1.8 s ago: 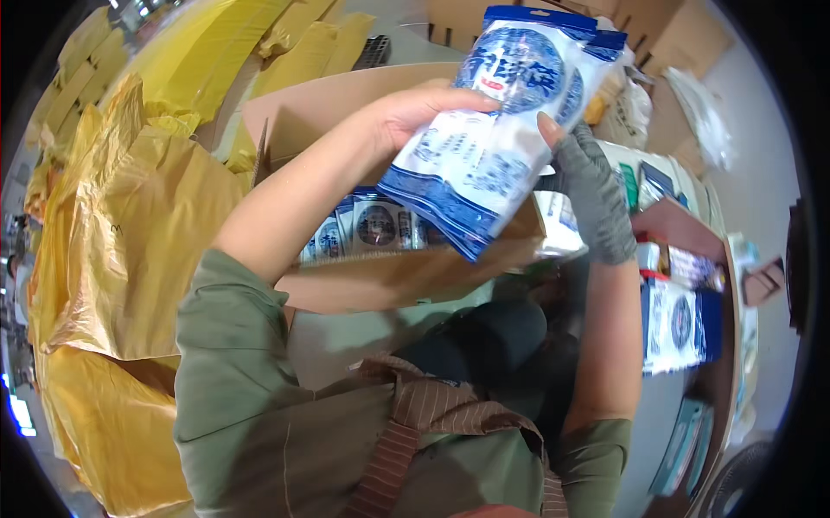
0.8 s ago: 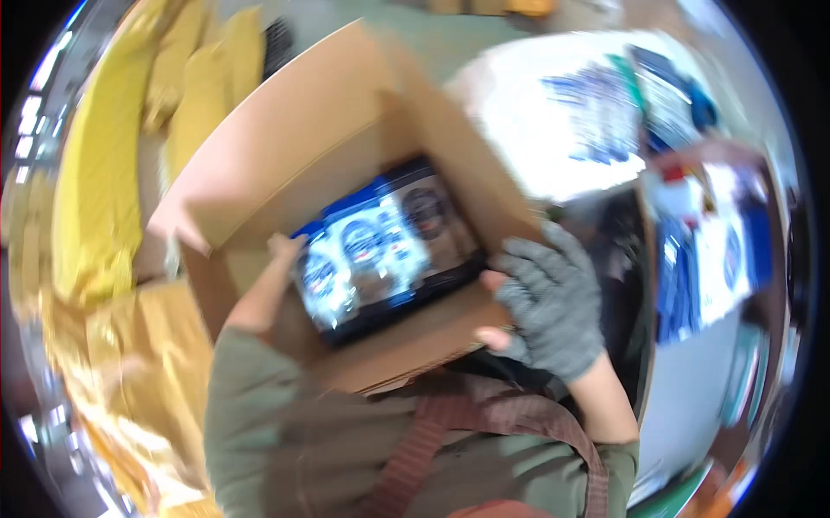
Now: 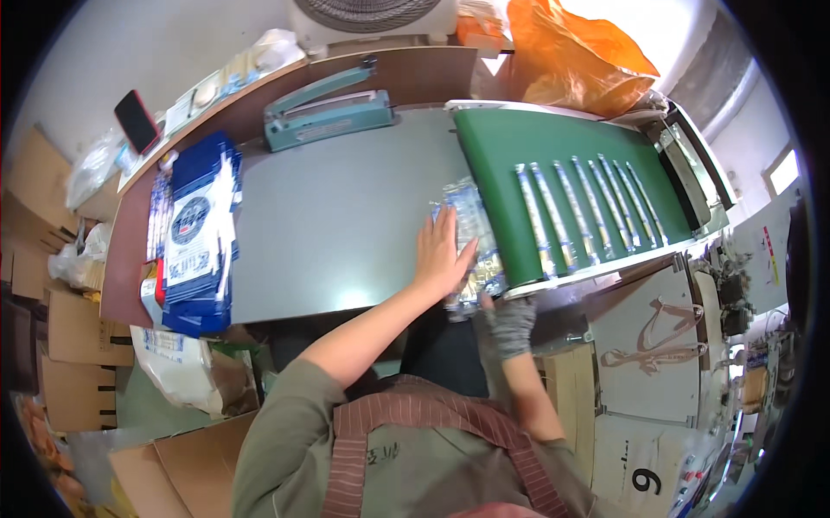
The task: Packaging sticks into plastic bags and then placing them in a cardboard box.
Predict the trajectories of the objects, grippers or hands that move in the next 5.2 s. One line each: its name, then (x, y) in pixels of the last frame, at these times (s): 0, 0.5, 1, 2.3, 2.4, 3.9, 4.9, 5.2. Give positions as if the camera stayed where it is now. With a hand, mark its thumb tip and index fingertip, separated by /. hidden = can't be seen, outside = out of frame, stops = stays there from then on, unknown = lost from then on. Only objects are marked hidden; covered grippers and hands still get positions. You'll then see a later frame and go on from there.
bundle of wrapped chopsticks: (469, 246) (352, 222) (369, 240) (335, 236) (334, 237) (329, 233) (318, 235) (315, 234)
left hand: (473, 244)/(449, 209) (358, 216)/(331, 187) (352, 226)/(331, 196) (353, 258)/(354, 235) (353, 258)/(354, 236) (314, 256)/(308, 231) (286, 253)/(292, 238) (282, 252)/(284, 236)
right hand: (478, 295)/(503, 267) (590, 204)/(585, 191) (399, 248)/(421, 216) (393, 225)/(399, 207) (390, 229)/(397, 205) (347, 241)/(322, 226) (323, 240)/(311, 230) (324, 238)/(309, 230)

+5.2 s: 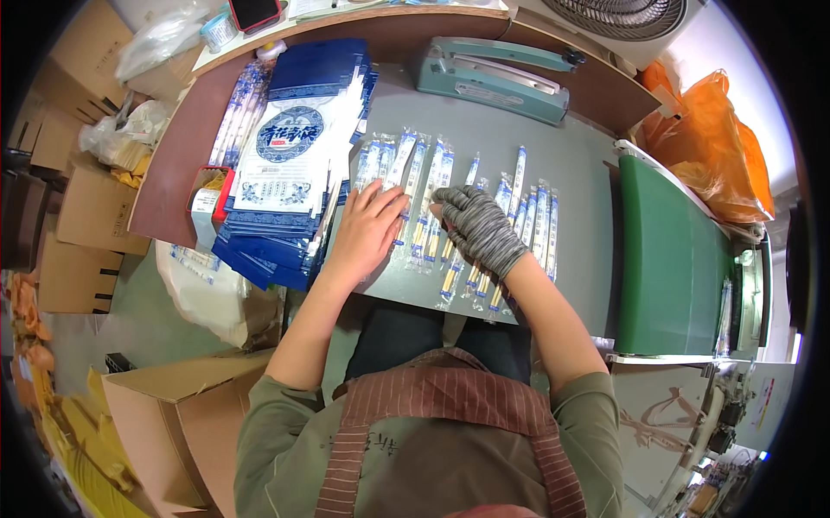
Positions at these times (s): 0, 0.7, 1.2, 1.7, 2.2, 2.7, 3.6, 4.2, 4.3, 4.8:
bundle of wrapped chopsticks: (451, 218) (443, 219) (442, 221) (441, 221) (440, 221) (445, 219) (451, 220) (463, 220) (461, 220) (502, 174)
left hand: (396, 219)/(405, 201) (403, 229)/(393, 212) (402, 236)/(394, 218) (388, 235)/(382, 215) (374, 230)/(372, 214) (392, 238)/(391, 217) (390, 214)/(390, 196) (441, 192)/(409, 163) (466, 208)/(436, 169) (491, 220)/(476, 152)
right hand: (449, 220)/(435, 205) (425, 214)/(407, 192) (425, 211)/(410, 193) (415, 210)/(399, 193) (412, 206)/(398, 195) (525, 240)/(530, 211) (518, 250)/(531, 224) (492, 205)/(514, 185) (461, 185)/(469, 178) (466, 191)/(517, 115)

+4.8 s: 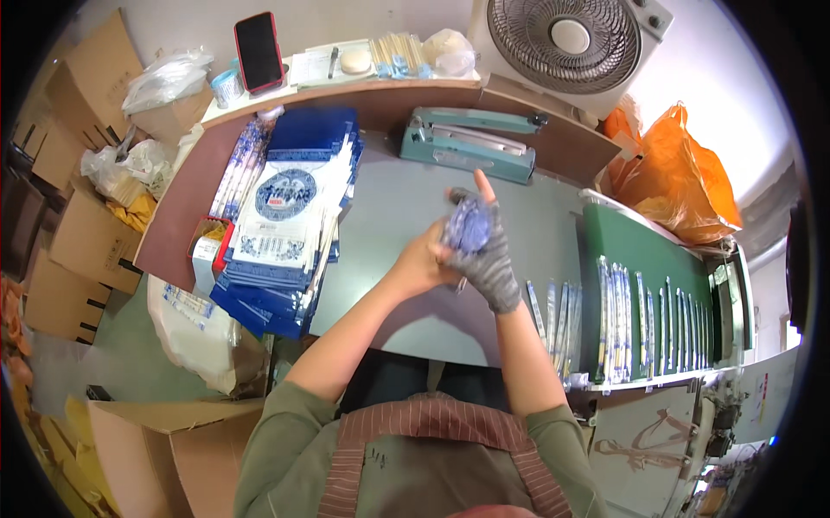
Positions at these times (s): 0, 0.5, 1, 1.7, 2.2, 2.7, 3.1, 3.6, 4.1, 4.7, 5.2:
bundle of wrapped chopsticks: (468, 231) (431, 370) (432, 374) (451, 390) (440, 383) (423, 375) (426, 348) (458, 305) hidden hidden hidden
blue and white plastic bag: (281, 207) (281, 207) (270, 215) (289, 220) (374, 283) (389, 253) (429, 276) (457, 289) (447, 221) (380, 238) (380, 238)
bundle of wrapped chopsticks: (597, 324) (597, 324) (597, 324) (597, 324) (597, 324) (597, 324) (597, 324) (597, 324) (597, 324) (554, 312) (528, 307)
left hand: (461, 272)/(447, 213) (340, 297)/(333, 296) (274, 284)/(277, 272) (321, 268)/(314, 258) (421, 325)/(418, 321) (413, 340)/(418, 330) (402, 350)/(414, 323) (405, 289)/(416, 270) (400, 122)/(404, 120) (430, 314)/(447, 287) (537, 308)/(531, 263)
right hand: (436, 246)/(478, 178) (420, 318)/(415, 316) (427, 317)/(423, 316) (454, 333)/(449, 330) (439, 328)/(424, 328) (408, 340)/(406, 338) (437, 361)/(457, 337) (508, 296)/(495, 273) (511, 139)/(497, 130) (543, 309)/(572, 291) (584, 316)/(599, 297)

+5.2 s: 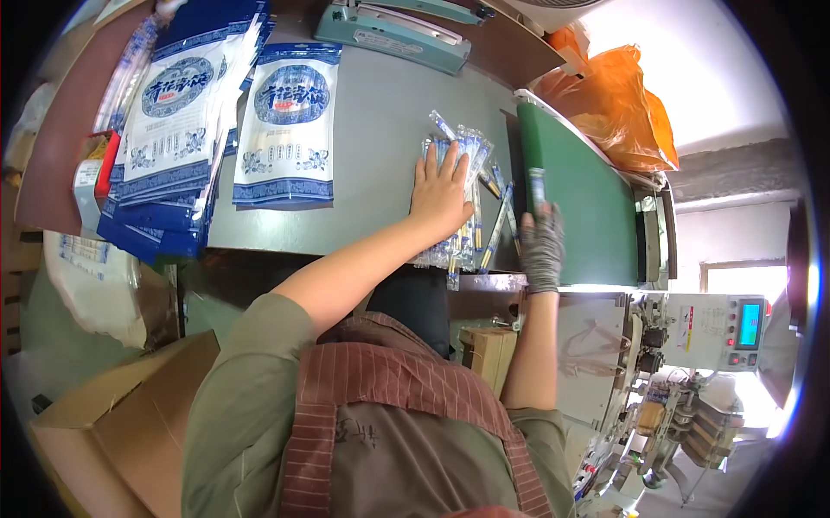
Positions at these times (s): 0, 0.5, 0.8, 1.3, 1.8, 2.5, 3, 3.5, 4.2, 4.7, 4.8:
bundle of wrapped chopsticks: (460, 205) (428, 186) (519, 116) (514, 161) (412, 280) (411, 293) (399, 294) (406, 302) (445, 319) (448, 320) (442, 313)
blue and white plastic bag: (174, 110) (174, 110) (174, 110) (174, 110) (174, 110) (173, 109) (191, 129) (257, 105) (384, 142) (383, 141) (387, 153)
left hand: (472, 206)/(466, 157) (457, 152)/(416, 138) (519, 172)/(461, 66) (486, 199)/(483, 148) (422, 291)/(419, 275) (188, 175)/(171, 144) (170, 210)/(166, 196) (292, 169)/(276, 158) (381, 206)/(371, 203) (355, 215)/(362, 207) (365, 224)/(372, 216)
right hand: (523, 219)/(539, 201) (451, 152)/(431, 148) (479, 117)/(486, 92) (493, 173)/(524, 112) (427, 211)/(410, 218) (416, 225)/(411, 229) (401, 223)/(400, 226) (411, 233)/(405, 238) (456, 256)/(450, 260) (442, 256)/(434, 252) (419, 250)/(410, 247)

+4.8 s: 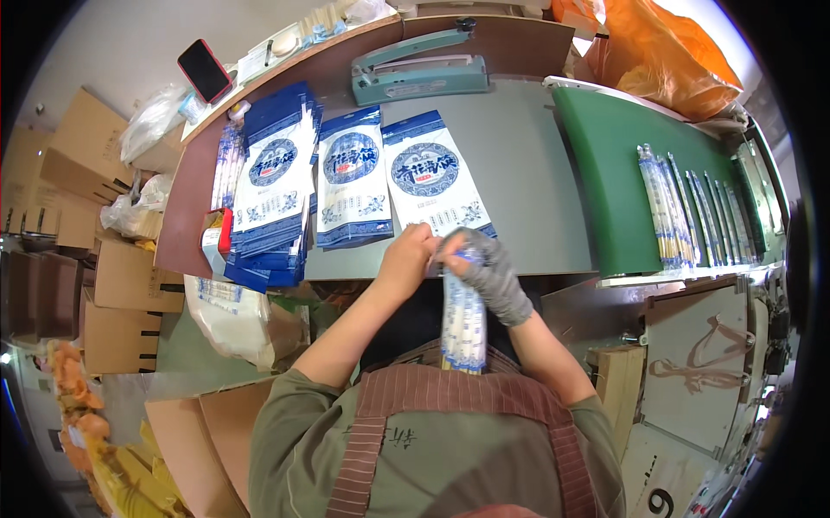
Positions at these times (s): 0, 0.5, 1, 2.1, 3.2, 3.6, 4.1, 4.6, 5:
blue and white plastic bag: (351, 176) (351, 176) (351, 176) (351, 176) (351, 176) (351, 176) (362, 226) (362, 318) (161, 402)
bundle of wrapped chopsticks: (463, 313) (449, 292) (452, 297) (406, 158) hidden hidden hidden hidden hidden
blue and white plastic bag: (432, 185) (415, 172) (416, 176) (410, 174) (342, 178) (345, 184) (355, 188) (342, 356) (158, 416)
left hand: (430, 250)/(435, 242) (418, 226)/(415, 221) (423, 228)/(422, 222) (342, 80)/(382, 65) (327, 198)/(333, 184) (373, 286)/(365, 236) (334, 221)/(340, 198) (274, 385)/(254, 335) (153, 435)/(153, 410)
right hand: (450, 261)/(449, 260) (430, 235)/(428, 240) (432, 244)/(437, 238) (447, 36)/(445, 59) (376, 181)/(358, 164) (399, 242)/(383, 225) (450, 229)/(411, 250) (339, 302)/(332, 320) (152, 409)/(149, 395)

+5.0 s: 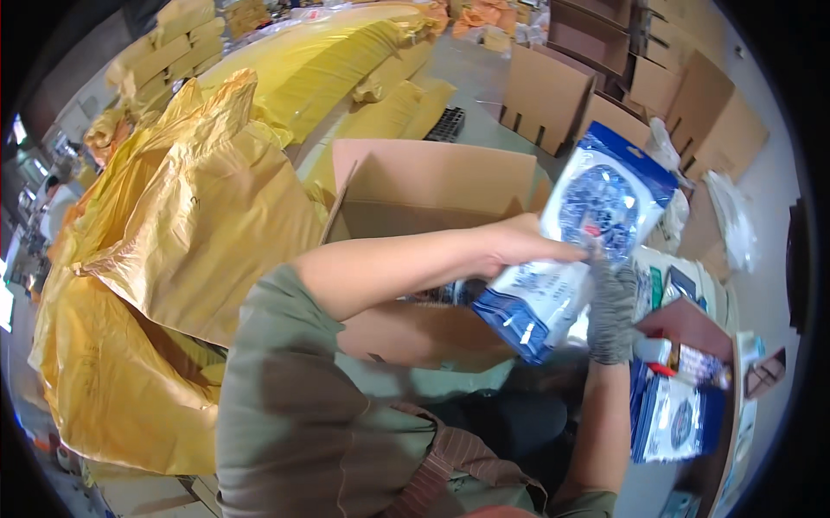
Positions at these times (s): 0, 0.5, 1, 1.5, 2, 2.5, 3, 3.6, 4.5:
blue and white plastic bag: (581, 249) (440, 295) (427, 308) hidden hidden hidden hidden hidden hidden
blue and white plastic bag: (573, 242) (442, 294) (431, 309) hidden hidden hidden hidden hidden hidden
left hand: (584, 262)/(587, 247) (443, 291)/(441, 289) (436, 315)/(404, 302) (612, 223)/(629, 200) outside outside/(629, 514) outside outside (622, 421)/(634, 422)
right hand: (598, 259)/(599, 245) (515, 361)/(524, 346) (517, 350)/(512, 333) outside outside outside outside outside outside

